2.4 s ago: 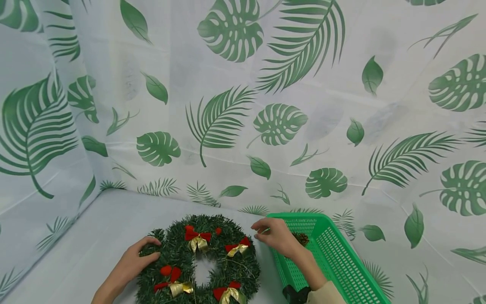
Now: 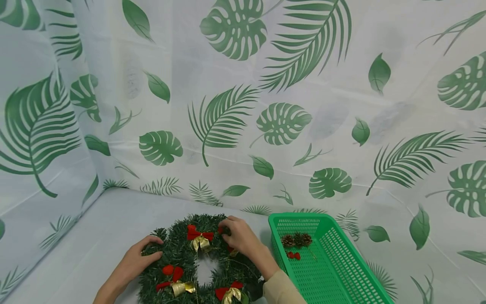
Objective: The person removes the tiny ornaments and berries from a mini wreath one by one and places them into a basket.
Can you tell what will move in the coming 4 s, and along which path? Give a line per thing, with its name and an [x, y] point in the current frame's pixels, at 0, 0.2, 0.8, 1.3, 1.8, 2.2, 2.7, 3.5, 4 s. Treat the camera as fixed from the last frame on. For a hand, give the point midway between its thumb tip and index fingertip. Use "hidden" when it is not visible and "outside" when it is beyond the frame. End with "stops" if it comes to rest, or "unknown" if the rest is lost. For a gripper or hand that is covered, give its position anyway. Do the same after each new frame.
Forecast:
small red berry: [221, 231] [221, 230] [222, 230] [225, 228] [228, 228] [230, 228] [235, 229] [253, 227] [266, 227]
right hand: [228, 231] [227, 231] [227, 230] [229, 229] [234, 229] [236, 229] [241, 229] [259, 228] [272, 228]

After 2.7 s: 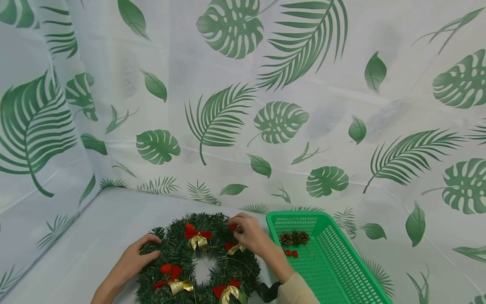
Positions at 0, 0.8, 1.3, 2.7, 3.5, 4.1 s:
small red berry: [233, 227] [251, 226] [264, 225] [296, 238] [303, 248] [299, 252]
right hand: [239, 227] [257, 227] [270, 227] [302, 238] [309, 249] [307, 250]

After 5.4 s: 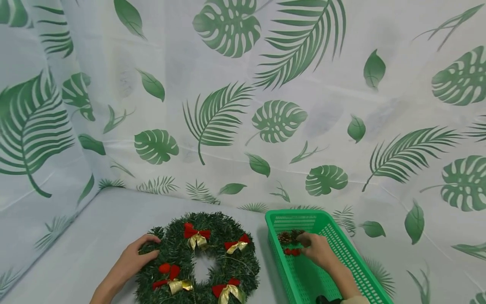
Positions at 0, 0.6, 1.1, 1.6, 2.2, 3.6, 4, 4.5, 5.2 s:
right hand: [306, 245] [300, 240] [290, 241] [277, 247] [257, 256] [200, 266] [191, 267] [178, 270] [172, 270]

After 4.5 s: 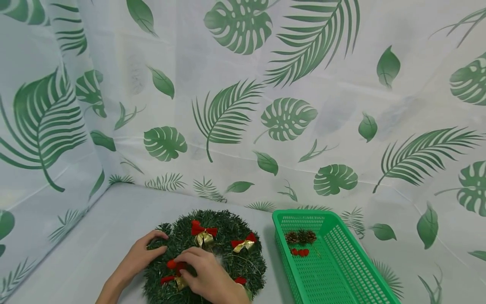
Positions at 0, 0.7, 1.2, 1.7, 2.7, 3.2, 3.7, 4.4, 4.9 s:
small red berry: [172, 265] [171, 265] [173, 265] [176, 264] [189, 264] [201, 263] [214, 261] [232, 256] [248, 252]
right hand: [186, 266] [179, 267] [179, 266] [184, 266] [195, 265] [207, 265] [219, 264] [238, 257] [253, 253]

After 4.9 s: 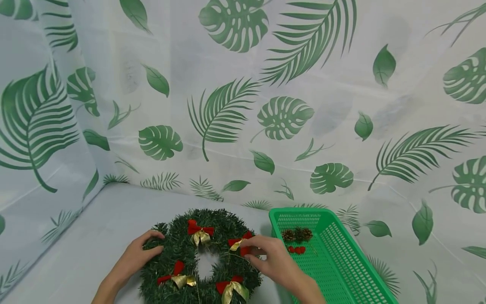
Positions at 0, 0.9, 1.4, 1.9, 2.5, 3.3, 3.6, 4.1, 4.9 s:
small red berry: [245, 251] [281, 238] [294, 236] [301, 240] [308, 244] [309, 246] [310, 249] stops
right hand: [250, 253] [287, 239] [300, 236] [308, 240] [315, 243] [313, 245] [315, 247] [315, 242] [297, 229]

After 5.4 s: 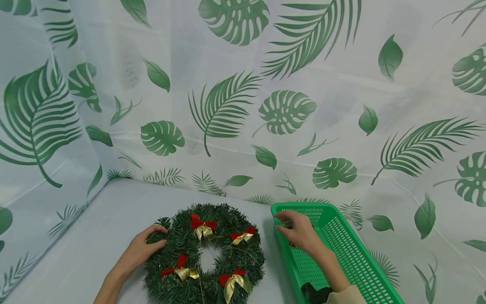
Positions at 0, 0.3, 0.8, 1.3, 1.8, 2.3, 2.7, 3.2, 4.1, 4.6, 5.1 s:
small red berry: [194, 217] [194, 217] [194, 217] [194, 217] [194, 217] [194, 217] [194, 217] [194, 217] [198, 212] [207, 210] [214, 212]
right hand: [283, 221] [273, 220] [255, 219] [239, 219] [224, 217] [213, 216] [206, 213] [202, 216] [203, 214] [211, 212] [219, 213]

